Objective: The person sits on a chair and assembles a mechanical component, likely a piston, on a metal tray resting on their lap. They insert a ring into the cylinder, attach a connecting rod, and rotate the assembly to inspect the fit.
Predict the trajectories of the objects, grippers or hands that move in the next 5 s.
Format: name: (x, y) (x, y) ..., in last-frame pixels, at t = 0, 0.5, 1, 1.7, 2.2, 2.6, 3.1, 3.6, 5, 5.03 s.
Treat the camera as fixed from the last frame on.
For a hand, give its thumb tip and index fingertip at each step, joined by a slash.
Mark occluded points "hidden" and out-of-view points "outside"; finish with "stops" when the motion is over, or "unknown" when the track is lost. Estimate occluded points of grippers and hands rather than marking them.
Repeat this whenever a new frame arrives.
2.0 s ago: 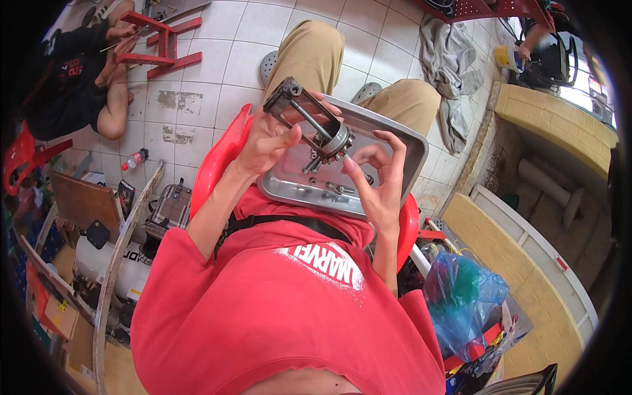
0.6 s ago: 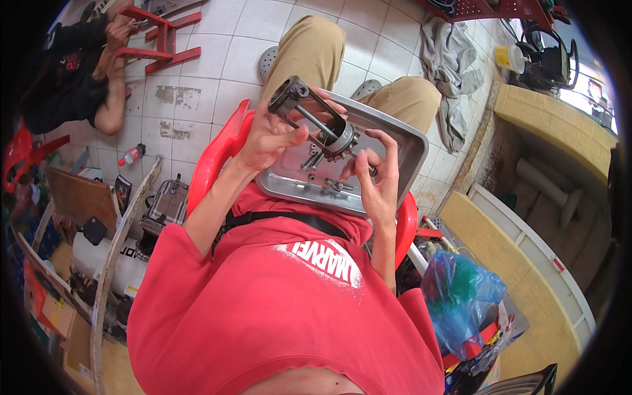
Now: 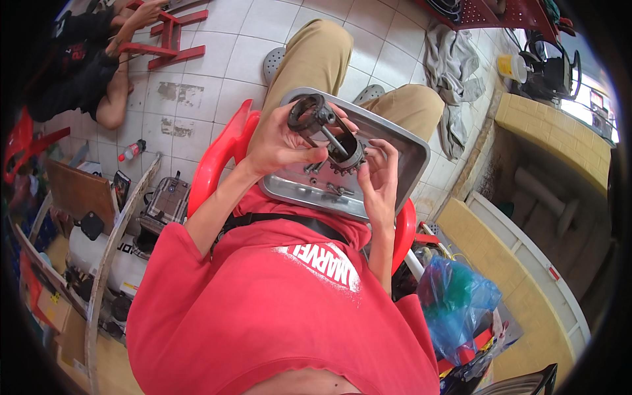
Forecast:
dark metal cylindrical assembly with threaded rod: (327, 132) (332, 157) (327, 152) (330, 152) (327, 149) (327, 146) (321, 139) (303, 101) (328, 135) (328, 135)
left hand: (329, 155)/(341, 110) (329, 195)/(347, 139) (323, 194)/(341, 137) (327, 195)/(345, 140) (325, 191)/(342, 134) (321, 189)/(342, 132) (318, 174)/(338, 117) (276, 85)/(315, 82) (322, 155)/(336, 112) (321, 156)/(335, 112)
right hand: (363, 158)/(372, 141) (353, 168)/(364, 148) (355, 173)/(366, 152) (359, 169)/(365, 149) (356, 175)/(364, 155) (357, 178)/(367, 156) (384, 172)/(377, 155) (320, 178)/(335, 154) (388, 133)/(375, 118) (388, 133)/(376, 118)

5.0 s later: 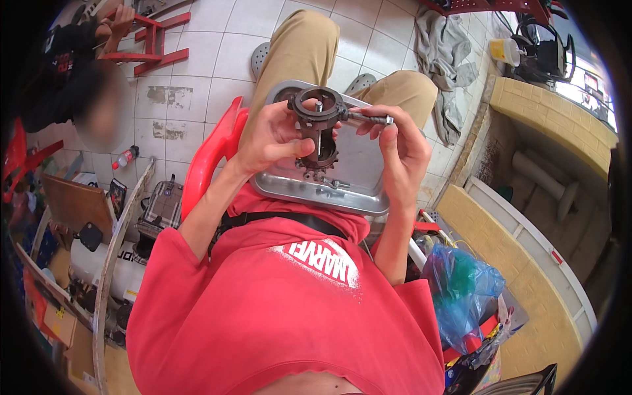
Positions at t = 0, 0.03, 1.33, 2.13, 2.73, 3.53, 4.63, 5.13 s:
dark metal cylindrical assembly with threaded rod: (317, 128) (317, 129) (321, 133) (325, 137) (319, 139) (318, 140) (321, 137) (330, 150)
silver hex bolt: (368, 118) (369, 119) (373, 130) (374, 138) (367, 141) (366, 141) (363, 138) (376, 158)
left hand: (312, 150)/(325, 104) (311, 150)/(324, 104) (317, 156)/(328, 112) (319, 159)/(330, 116) (317, 162)/(324, 119) (318, 163)/(326, 122) (318, 160)/(330, 120) (326, 173)/(335, 134)
right hand: (379, 123)/(365, 108) (379, 123)/(366, 108) (389, 127)/(381, 119) (395, 133)/(372, 140) (381, 142)/(381, 137) (373, 151)/(410, 117) (429, 138)/(414, 114) (388, 143)/(415, 118)

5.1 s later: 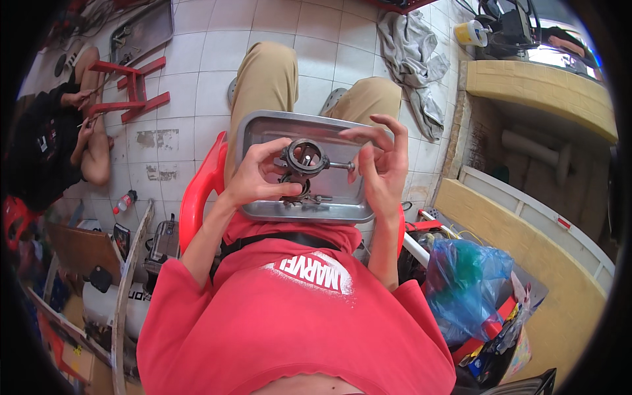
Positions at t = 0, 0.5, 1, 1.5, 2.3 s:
right hand: (349, 150)/(371, 120) (343, 159)/(360, 127) (348, 156)/(366, 126) (354, 155)/(360, 134) (349, 158)/(368, 124)

